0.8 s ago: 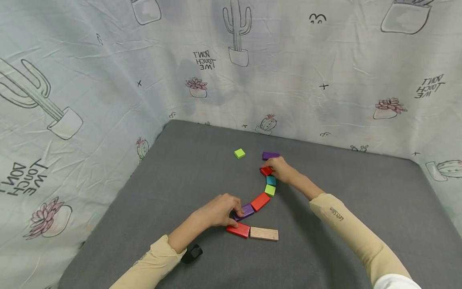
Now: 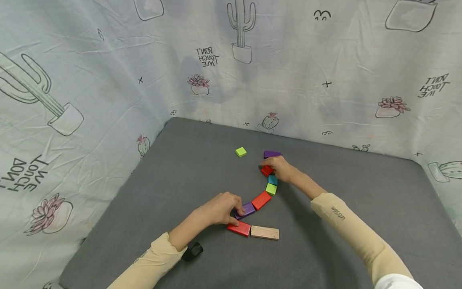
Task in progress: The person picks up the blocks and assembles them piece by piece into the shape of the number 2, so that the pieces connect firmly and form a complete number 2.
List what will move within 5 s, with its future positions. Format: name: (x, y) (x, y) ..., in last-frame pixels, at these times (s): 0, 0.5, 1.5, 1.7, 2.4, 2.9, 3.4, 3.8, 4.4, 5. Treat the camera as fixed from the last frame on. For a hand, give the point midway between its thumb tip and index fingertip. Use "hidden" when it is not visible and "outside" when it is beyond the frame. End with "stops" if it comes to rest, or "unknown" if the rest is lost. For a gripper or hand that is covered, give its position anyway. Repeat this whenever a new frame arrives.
dark purple rectangular block: (272, 154) (271, 155) (271, 143) (268, 144) (255, 154) (252, 168) (253, 171) stops
left hand: (240, 223) (239, 223) (242, 223) (243, 222) (242, 223) (246, 230) (245, 231) unknown
right hand: (266, 167) (268, 151) (270, 144) (267, 145) (252, 155) (251, 170) (252, 173) (251, 172) (252, 173) (263, 141)

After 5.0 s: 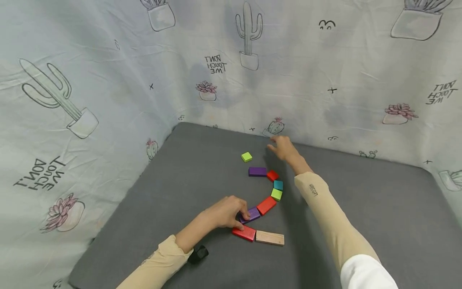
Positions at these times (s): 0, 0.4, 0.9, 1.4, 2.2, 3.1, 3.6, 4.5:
small lime green block: (247, 157) (247, 157) (245, 157) (267, 136) (240, 143) (236, 169) (239, 174) (242, 174)
right hand: (267, 143) (249, 153) (240, 157) (261, 135) (234, 144) (232, 172) (233, 178) (236, 175)

